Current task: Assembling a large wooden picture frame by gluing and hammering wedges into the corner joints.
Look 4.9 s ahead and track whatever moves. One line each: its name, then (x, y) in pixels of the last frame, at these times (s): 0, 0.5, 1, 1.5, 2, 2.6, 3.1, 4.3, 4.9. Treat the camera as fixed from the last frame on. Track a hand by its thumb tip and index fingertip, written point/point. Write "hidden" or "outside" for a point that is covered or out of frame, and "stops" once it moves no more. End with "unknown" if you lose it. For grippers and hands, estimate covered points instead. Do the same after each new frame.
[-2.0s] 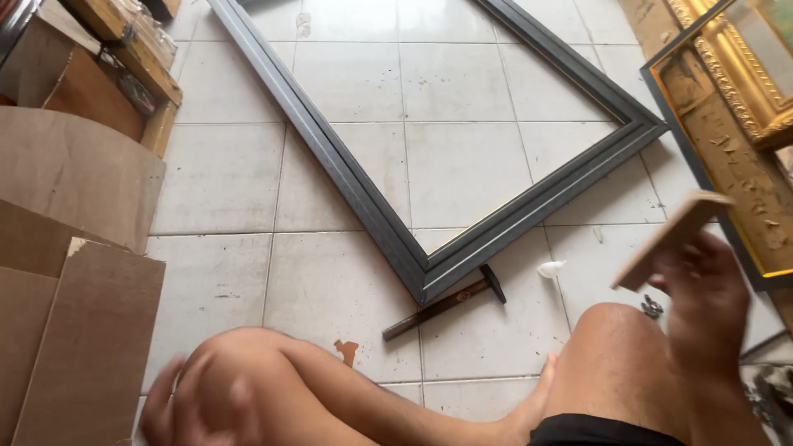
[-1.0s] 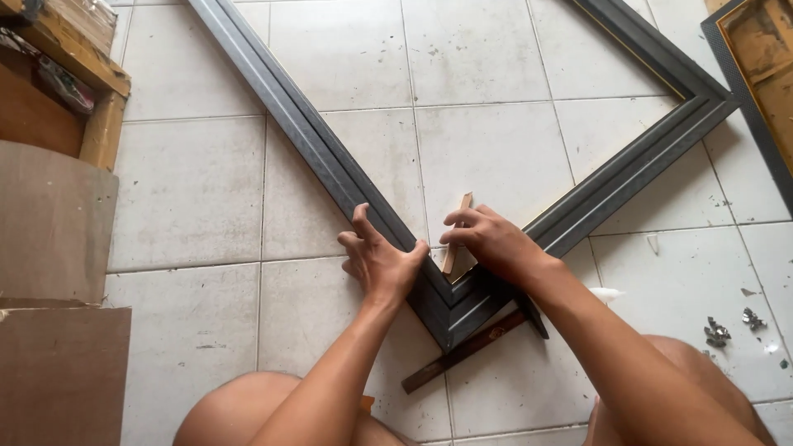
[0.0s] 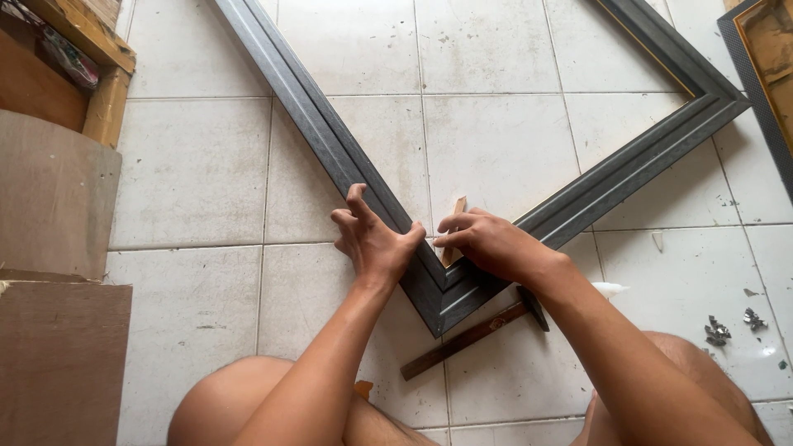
large dark grey picture frame: (465, 99) (464, 96) (443, 79) (424, 42) (424, 42) (424, 42) (424, 42) (447, 68) (448, 71)
small metal wedge: hidden hidden hidden hidden hidden (734, 322) (777, 315) (451, 279) (451, 279)
left hand: (414, 231)/(363, 189) (416, 230)/(364, 188) (443, 258)/(400, 218) (549, 387)/(580, 358) (525, 372)/(547, 337) (527, 373)/(543, 333) (525, 385)/(556, 362) (451, 308)/(413, 292) (451, 307)/(416, 297)
right hand: (457, 246)/(444, 252) (455, 245)/(443, 254) (550, 262)/(528, 248) (786, 314)/(777, 316) (777, 342)/(763, 331) (722, 318)/(721, 321) (754, 300)/(754, 296) (453, 278)/(452, 272) (451, 278)/(451, 272)

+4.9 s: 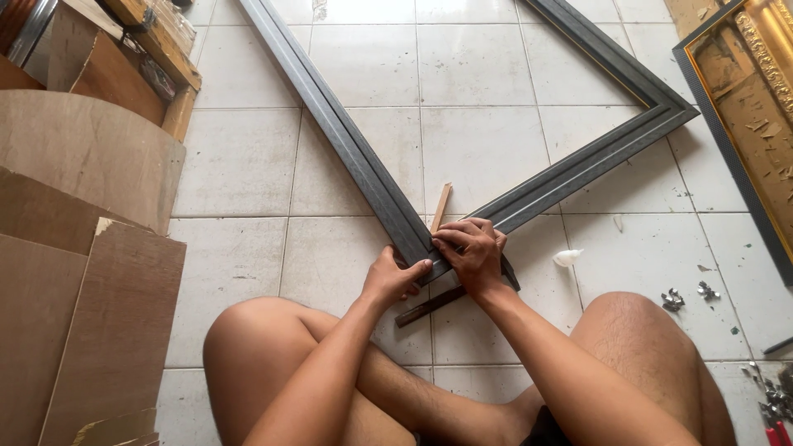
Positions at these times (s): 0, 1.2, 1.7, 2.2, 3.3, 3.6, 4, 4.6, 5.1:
hammer with wooden handle: (449, 297) (487, 295) (482, 266) (459, 262) (461, 258) (456, 263) (457, 262) (464, 250) (471, 250)
right hand: (435, 242)/(434, 236) (484, 280)/(479, 268) (471, 265)/(470, 236) (461, 271)/(446, 235) (457, 264)/(443, 225) (456, 272)/(440, 237) (459, 272)/(442, 236) (462, 262)/(450, 221) (461, 259)/(456, 220)

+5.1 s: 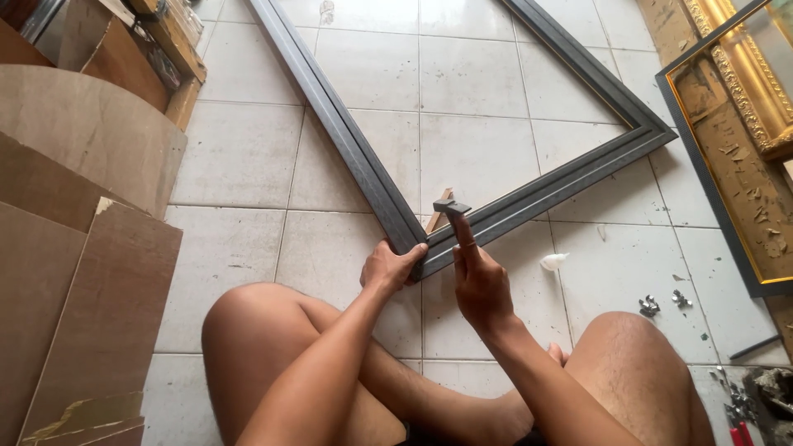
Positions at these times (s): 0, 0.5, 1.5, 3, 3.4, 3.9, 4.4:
large dark grey picture frame: (436, 93) (438, 88) (436, 90) (432, 87) (430, 87) (429, 69) (437, 62)
small wooden block: (439, 211) (439, 211) (439, 211) (486, 290) (491, 282) stops
hammer with wooden handle: (466, 243) (450, 256) (469, 273) (486, 313) stops
left hand: (424, 244)/(400, 254) (425, 245)/(401, 256) (422, 246)/(399, 255) (390, 230)/(363, 239) (369, 228)/(358, 238) (352, 223)/(342, 226) (309, 197)/(294, 208)
right hand: (456, 252)/(453, 214) (452, 262)/(442, 226) (455, 273)/(466, 293) (490, 261)/(490, 267) (494, 217)/(490, 226) (538, 167)/(530, 178) (519, 159)/(514, 170)

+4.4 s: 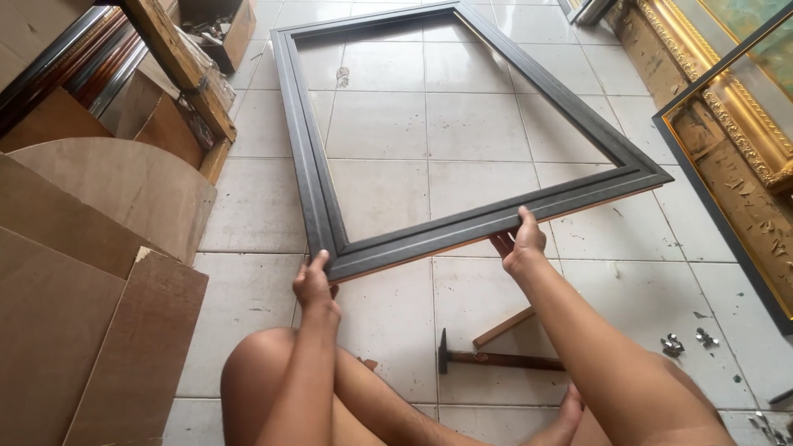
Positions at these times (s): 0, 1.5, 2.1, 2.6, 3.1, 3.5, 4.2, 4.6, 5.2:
large dark grey picture frame: (440, 124) (396, 139) (387, 143) (393, 135) (420, 122) (416, 119) (420, 131) (433, 127) (440, 127)
left hand: (325, 248)/(311, 258) (320, 248)/(331, 251) (302, 237)/(309, 250) (309, 219)/(310, 236) (307, 178)/(313, 193) (322, 157)/(312, 175) (337, 177)/(303, 187) (340, 168)/(307, 175) (450, 301)/(451, 253)
right hand: (523, 206)/(519, 217) (456, 242)/(455, 253) (552, 151)/(555, 173) (579, 150)/(588, 185) (591, 168)/(588, 197) (555, 197)/(553, 215) (511, 213)/(516, 244) (497, 222)/(505, 254) (450, 301)/(463, 271)

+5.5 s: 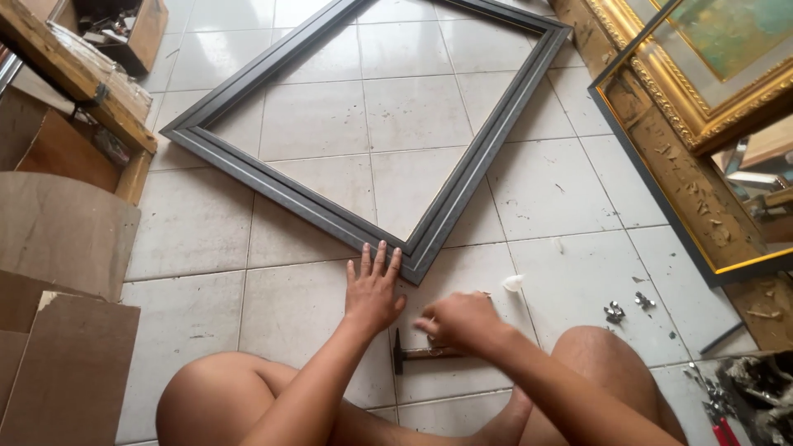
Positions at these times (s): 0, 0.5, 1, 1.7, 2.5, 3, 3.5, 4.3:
small metal wedge: hidden hidden hidden (685, 302) (434, 264) (416, 265) (415, 266) (400, 279)
left hand: (405, 301)/(401, 254) (476, 328)/(458, 336) (624, 336)/(598, 333) (603, 321)/(604, 304) (387, 296)/(386, 260) (401, 308)/(404, 268) (399, 310)/(403, 268) (394, 308)/(395, 267)
right hand: (416, 320)/(428, 316) (639, 293)/(635, 303) (628, 309)/(626, 303) (631, 297)/(631, 297) (433, 262)/(429, 254) (419, 271)/(419, 266) (418, 270)/(418, 263) (420, 347)/(421, 332)

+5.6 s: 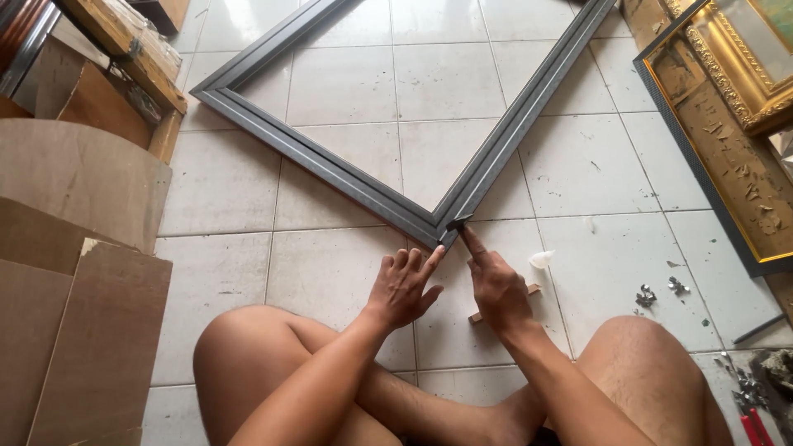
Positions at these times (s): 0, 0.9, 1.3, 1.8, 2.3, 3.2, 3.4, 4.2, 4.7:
hammer with wooden handle: (482, 258) (472, 262) (472, 266) (478, 271) (461, 271) (459, 254) (444, 253) (445, 229) (448, 230)
left hand: (437, 289)/(442, 251) (440, 291)/(443, 252) (439, 292)/(442, 253) (404, 240)/(383, 228) (378, 232)/(365, 227) (410, 282)/(414, 247) (406, 286)/(415, 248) stops
right hand: (475, 261)/(466, 227) (468, 262)/(454, 231) (465, 265)/(454, 234) (465, 242)/(466, 235) (450, 242)/(457, 237) (450, 258)/(448, 230) (440, 260)/(427, 227) (437, 240)/(429, 203) (437, 243)/(429, 206)

